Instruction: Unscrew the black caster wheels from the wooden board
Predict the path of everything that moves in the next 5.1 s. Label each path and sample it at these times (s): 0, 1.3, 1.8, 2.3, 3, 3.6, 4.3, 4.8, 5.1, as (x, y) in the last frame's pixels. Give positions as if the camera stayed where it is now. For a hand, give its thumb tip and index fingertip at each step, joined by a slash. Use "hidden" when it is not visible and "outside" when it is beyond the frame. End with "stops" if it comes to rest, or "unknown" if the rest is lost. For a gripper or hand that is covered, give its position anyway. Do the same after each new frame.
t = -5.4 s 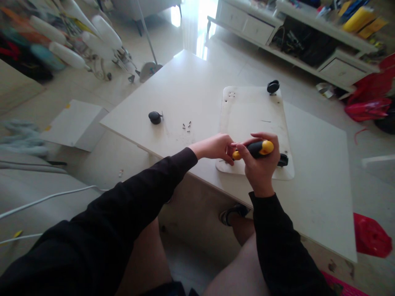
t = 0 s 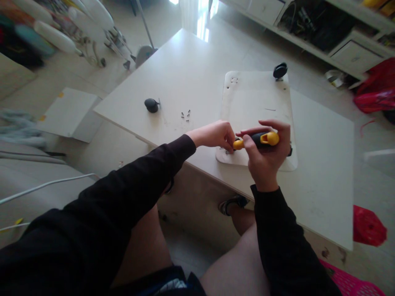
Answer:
yellow and black screwdriver: (254, 141) (299, 136) (296, 135) (295, 135) (291, 132) (284, 129) (261, 125) (245, 123) (244, 119)
small metal screw: hidden hidden hidden (217, 143) (198, 131) (182, 121) stops
left hand: (234, 153)/(232, 151) (227, 154)/(224, 153) (226, 154)/(225, 153) (218, 143)/(216, 143) unknown
right hand: (240, 138)/(259, 123) (305, 122)/(305, 125) (301, 121)/(300, 124) (297, 122)/(300, 124) (280, 126)/(296, 117) (270, 125)/(295, 114) (248, 128)/(280, 104) (231, 130)/(260, 104) (232, 128)/(261, 101)

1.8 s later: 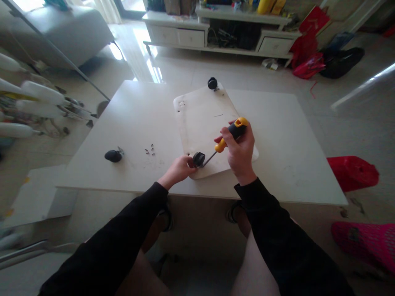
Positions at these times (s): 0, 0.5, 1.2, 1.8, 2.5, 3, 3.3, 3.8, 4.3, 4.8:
yellow and black screwdriver: (229, 136) (229, 137) (224, 136) (217, 136) (197, 142) (184, 145) (181, 143) stops
small metal screw: hidden (186, 163) (164, 160) (147, 158) stops
left hand: (198, 169)/(197, 168) (186, 163)/(185, 164) unknown
right hand: (222, 127)/(230, 125) (221, 128)/(229, 126) (212, 136)/(222, 123) (204, 139)/(219, 121) (188, 148)/(202, 120) (178, 155)/(187, 127) (177, 153)/(184, 126) (175, 155)/(181, 128) (173, 154)/(183, 131) (172, 154)/(181, 133)

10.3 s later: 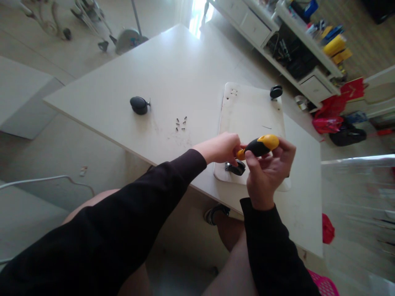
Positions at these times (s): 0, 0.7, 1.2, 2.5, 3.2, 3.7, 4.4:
yellow and black screwdriver: (256, 148) (255, 148) (256, 152) (259, 151) (298, 150) (307, 155) (302, 155)
small metal screw: hidden hidden hidden hidden hidden (231, 153) (193, 126)
left hand: (235, 163)/(233, 161) (235, 164)/(233, 161) (233, 163)/(233, 162) (234, 165)/(234, 162) (219, 157)/(224, 160) (223, 160)/(224, 163) (190, 126)/(191, 127)
right hand: (242, 152)/(270, 140) (241, 153)/(271, 139) (234, 157)/(264, 140) (244, 153)/(274, 140) (292, 151)/(332, 148) (299, 154)/(343, 151) (303, 154)/(333, 156)

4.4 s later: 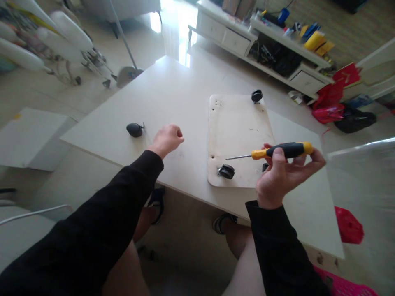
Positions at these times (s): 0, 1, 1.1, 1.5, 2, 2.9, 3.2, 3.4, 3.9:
yellow and black screwdriver: (276, 152) (274, 153) (279, 153) (272, 150) (266, 150) (257, 151) (258, 150) (256, 150) (261, 152)
left hand: (181, 140)/(182, 140) (220, 159)/(216, 159) (224, 167)/(221, 161) (226, 172)/(224, 158) (232, 162)/(229, 156) (234, 166)/(230, 160) (232, 162)/(230, 160) stops
right hand: (276, 151)/(303, 149) (270, 150)/(294, 145) (274, 150)/(298, 147) (263, 150)/(281, 142) (258, 149)/(272, 140) (257, 159)/(258, 135) (252, 158)/(257, 135) (251, 153)/(254, 136) (252, 157)/(258, 136)

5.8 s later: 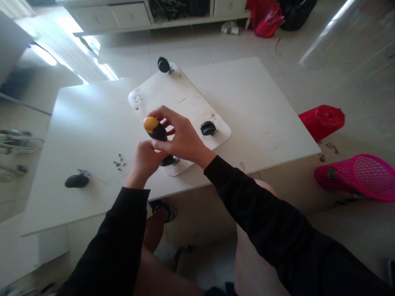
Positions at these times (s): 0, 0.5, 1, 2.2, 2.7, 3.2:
left hand: (171, 148)/(170, 145) (173, 146)/(172, 145) (173, 148)/(172, 142) (173, 149)/(172, 138) (175, 148)/(171, 134) (175, 145)/(169, 127)
right hand: (152, 141)/(146, 122) (151, 141)/(145, 122) (150, 141)/(146, 117) (151, 138)/(136, 118) (151, 143)/(139, 120) (149, 145)/(139, 122)

